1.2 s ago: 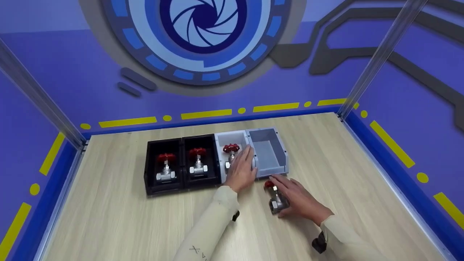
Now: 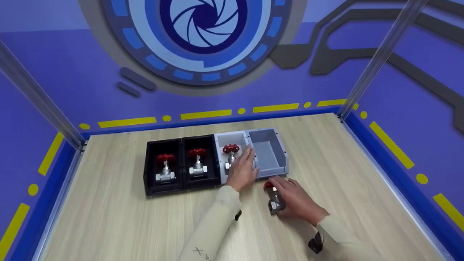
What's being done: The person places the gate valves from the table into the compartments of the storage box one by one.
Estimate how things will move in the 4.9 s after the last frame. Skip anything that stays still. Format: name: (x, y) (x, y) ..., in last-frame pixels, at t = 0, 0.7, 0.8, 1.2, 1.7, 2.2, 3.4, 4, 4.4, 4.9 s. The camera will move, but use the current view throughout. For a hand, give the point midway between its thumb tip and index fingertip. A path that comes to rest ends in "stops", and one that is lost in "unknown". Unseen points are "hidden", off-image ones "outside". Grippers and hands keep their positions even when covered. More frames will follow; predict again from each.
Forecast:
silver gate valve with red handwheel: (275, 198) (273, 197) (273, 196) (274, 193) (273, 187) (272, 179) (270, 166) (270, 161) (270, 159) (270, 156)
right hand: (275, 197) (274, 196) (273, 196) (275, 193) (273, 188) (273, 181) (270, 168) (269, 164) (269, 161) (271, 159)

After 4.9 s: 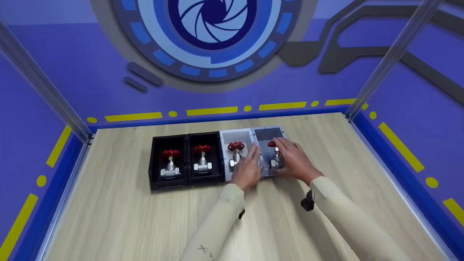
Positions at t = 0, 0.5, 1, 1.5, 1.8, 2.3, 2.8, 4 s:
silver gate valve with red handwheel: (276, 155) (275, 154) (273, 152) (271, 151) (270, 151) (270, 152) stops
right hand: (277, 158) (276, 156) (273, 154) (271, 151) (271, 152) (270, 153) stops

